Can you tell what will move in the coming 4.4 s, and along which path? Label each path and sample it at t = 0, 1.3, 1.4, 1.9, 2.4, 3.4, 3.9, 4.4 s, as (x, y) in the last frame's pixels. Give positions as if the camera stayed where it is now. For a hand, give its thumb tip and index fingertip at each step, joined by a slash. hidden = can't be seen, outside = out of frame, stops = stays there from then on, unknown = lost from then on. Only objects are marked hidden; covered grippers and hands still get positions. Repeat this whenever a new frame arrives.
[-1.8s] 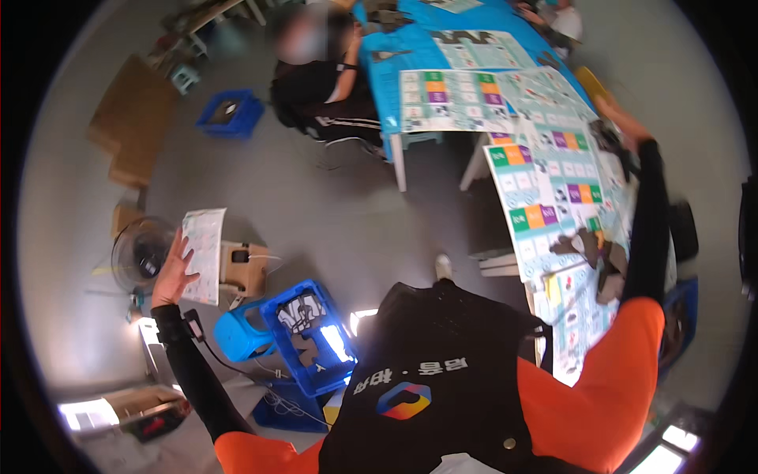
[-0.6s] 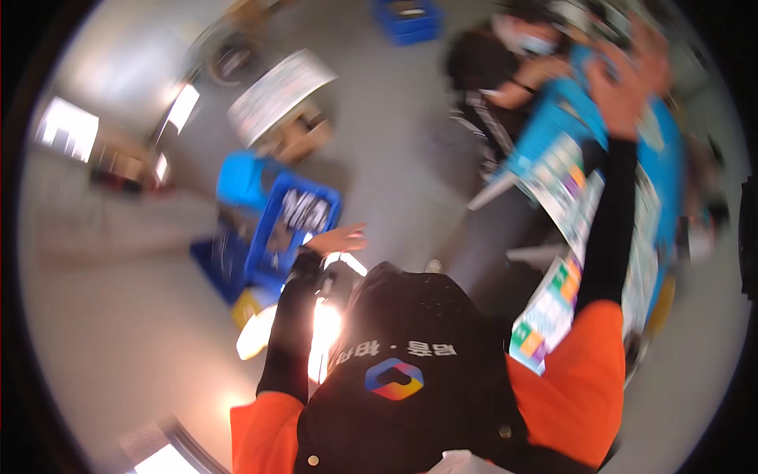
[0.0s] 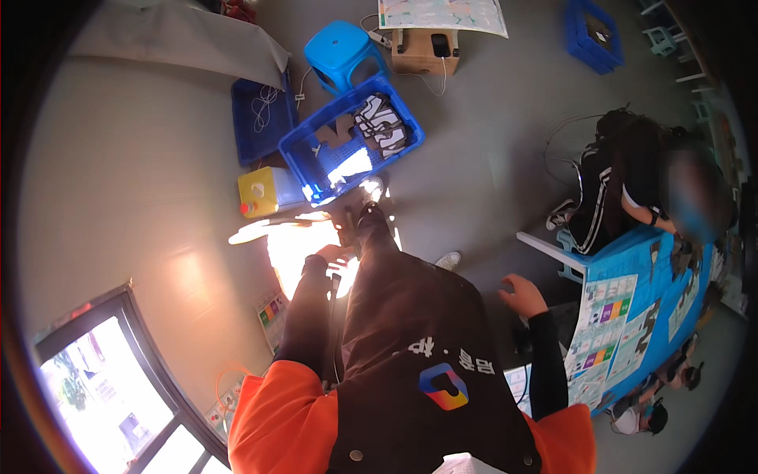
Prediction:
small stack of brown fabric pieces: (335, 132) (329, 144) (322, 136) (420, 244) (477, 380) (444, 463) (432, 468) outside
left hand: (352, 247)/(348, 254) (346, 164)/(338, 160) (335, 159)/(332, 147) (403, 215)/(412, 212) (474, 343)/(487, 350) outside (508, 447)/(528, 445) (526, 409)/(570, 400)
right hand: (500, 293)/(504, 285) (462, 288)/(467, 293) (447, 281)/(454, 285) (408, 255)/(437, 227) (462, 341)/(471, 351) (436, 434)/(432, 431) (420, 455)/(418, 448) (422, 460)/(422, 453)

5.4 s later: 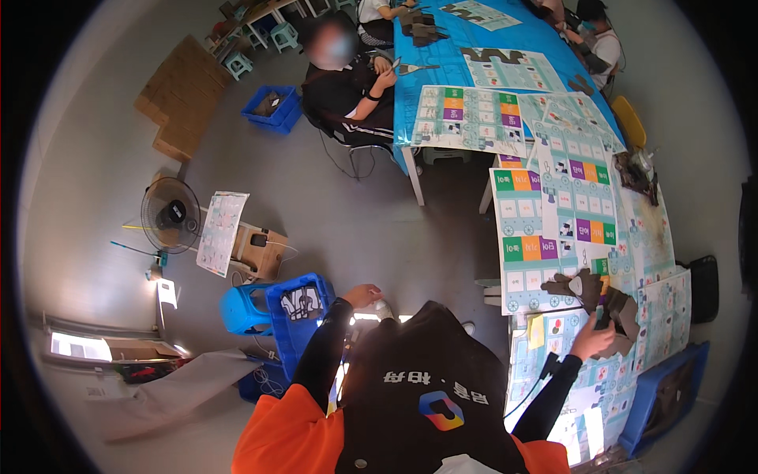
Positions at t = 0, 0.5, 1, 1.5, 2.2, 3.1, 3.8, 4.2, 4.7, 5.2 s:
left hand: (382, 296)/(378, 294) (333, 321)/(336, 328) (319, 235)/(316, 210) (227, 199)/(272, 197) (220, 163)/(214, 135) (387, 228)/(406, 234) (338, 306)/(335, 310) (345, 304)/(342, 305) (382, 264)/(375, 265) (276, 256)/(264, 246)
right hand: (594, 313)/(611, 319) (441, 304)/(455, 293) (532, 168)/(471, 149) (594, 97)/(495, 106) (534, 132)/(530, 91) (463, 250)/(457, 246) (469, 346)/(471, 349) (454, 391)/(457, 393) (489, 366)/(489, 367) (463, 281)/(465, 278)

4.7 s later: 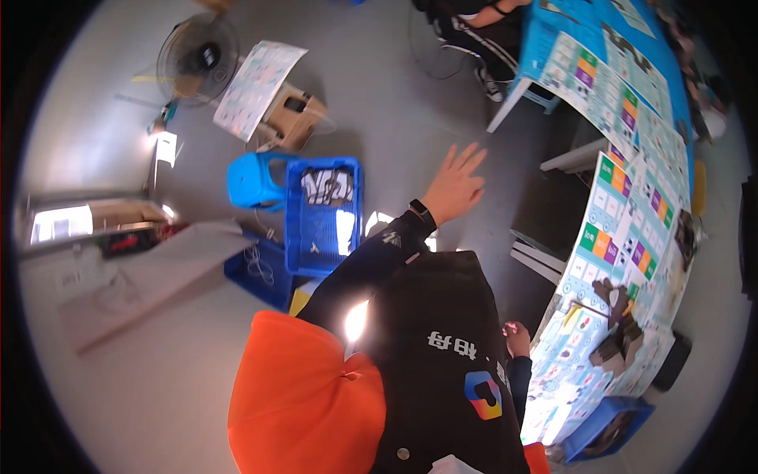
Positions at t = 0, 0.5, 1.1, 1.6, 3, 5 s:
large stack of brown fabric pieces with white patches: (327, 186) (327, 186) (327, 186) (319, 185) (265, 173) (638, 355)
left hand: (480, 193)/(471, 191) (408, 153)/(413, 136) (338, 228)/(342, 240) (327, 205)/(333, 208) (288, 209)/(287, 207) (547, 228)/(539, 222)
right hand: (508, 324)/(506, 324) (532, 239)/(532, 236) (542, 299)/(543, 305) (514, 266)/(524, 279) (428, 226)/(430, 190) (628, 367)/(634, 363)

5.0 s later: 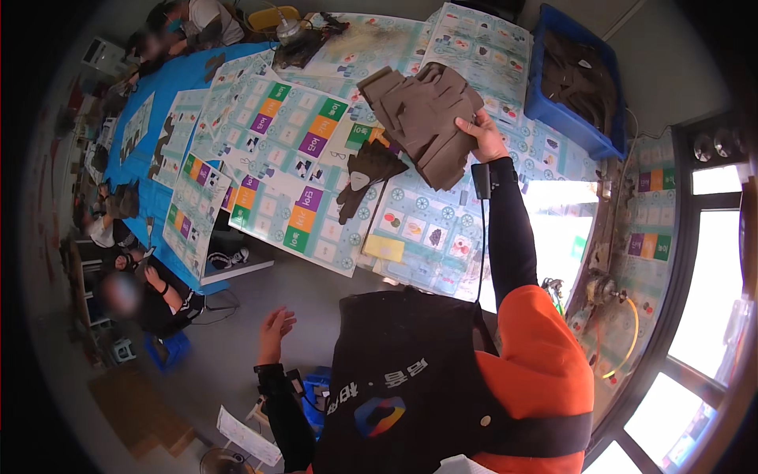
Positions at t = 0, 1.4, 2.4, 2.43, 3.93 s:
large stack of brown fabric pieces with white patches: (424, 121) (429, 133) (401, 155) stops
left hand: (281, 313)/(285, 307) (289, 307)/(296, 302) (271, 374)/(271, 364) (279, 374)/(278, 364) (297, 372)/(303, 368)
right hand: (459, 120)/(458, 100) (468, 143)/(473, 133) (291, 337)/(291, 338) (315, 344)/(313, 343) (326, 296)/(324, 283)

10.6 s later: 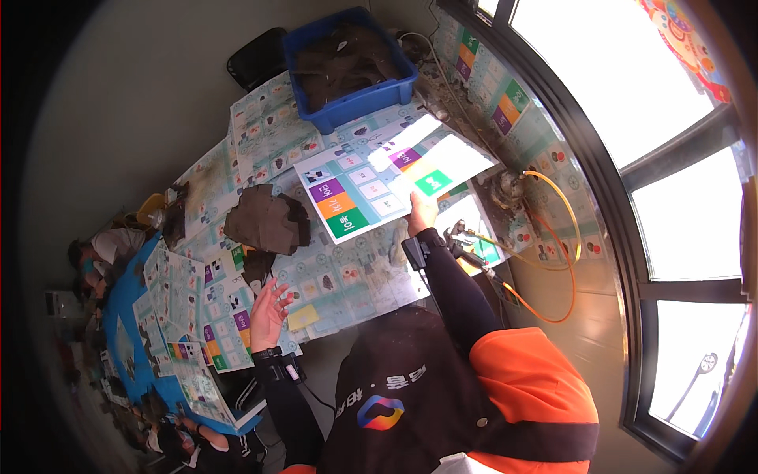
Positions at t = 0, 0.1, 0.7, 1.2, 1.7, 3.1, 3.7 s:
single brown fabric piece with a pale patch: hidden hidden hidden (256, 210) (253, 212) (322, 286) (292, 296)
left hand: (266, 290)/(273, 278) (274, 308)/(280, 298) (284, 300)/(285, 296) (252, 222)/(245, 225) (239, 219)/(243, 214) (297, 251)/(297, 249) (278, 270)/(291, 255)
right hand: (414, 192)/(418, 186) (412, 188)/(418, 183) (410, 194)/(406, 198) (452, 270)/(447, 266) (354, 261)/(352, 256) (322, 281)/(323, 277) (306, 287)/(302, 264)

